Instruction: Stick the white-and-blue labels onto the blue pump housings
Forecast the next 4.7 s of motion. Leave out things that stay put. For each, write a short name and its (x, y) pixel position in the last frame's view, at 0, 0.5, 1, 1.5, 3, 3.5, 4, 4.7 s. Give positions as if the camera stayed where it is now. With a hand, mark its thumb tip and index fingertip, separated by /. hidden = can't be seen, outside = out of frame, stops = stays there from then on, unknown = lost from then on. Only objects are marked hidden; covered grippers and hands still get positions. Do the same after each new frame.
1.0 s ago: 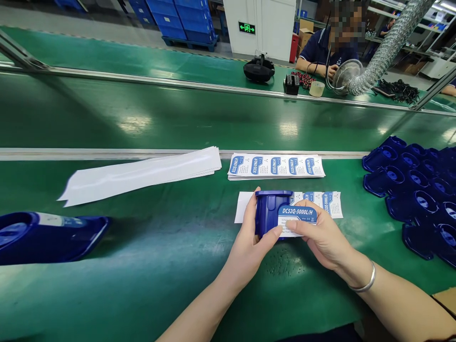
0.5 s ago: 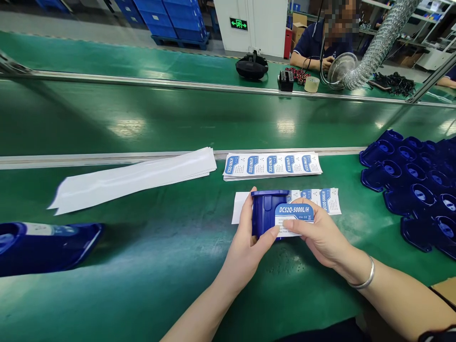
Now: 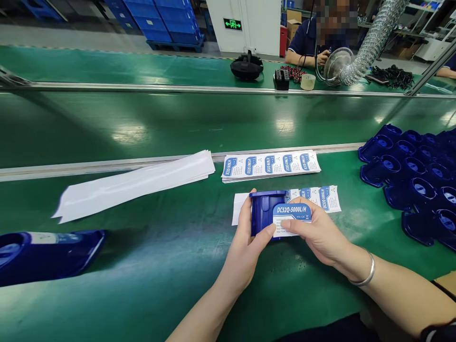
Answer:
blue pump housing: (269, 215) (269, 214) (272, 215) (273, 217) (268, 215) (258, 210) (260, 217) (266, 225)
white-and-blue label: (292, 219) (293, 218) (295, 224) (298, 225) (284, 221) (280, 211) (280, 214) (286, 228)
left hand: (274, 217)/(256, 192) (279, 219)/(256, 191) (280, 223)/(265, 193) (281, 227)/(265, 191) (260, 211)/(258, 192) (250, 206)/(246, 187) (268, 220)/(261, 196) (268, 234)/(263, 203)
right hand: (282, 224)/(288, 213) (284, 221)/(287, 211) (293, 217)/(296, 223) (291, 213)/(298, 220) (290, 244)/(270, 228) (298, 280)/(276, 278) (297, 206)/(306, 220) (299, 210)/(317, 230)

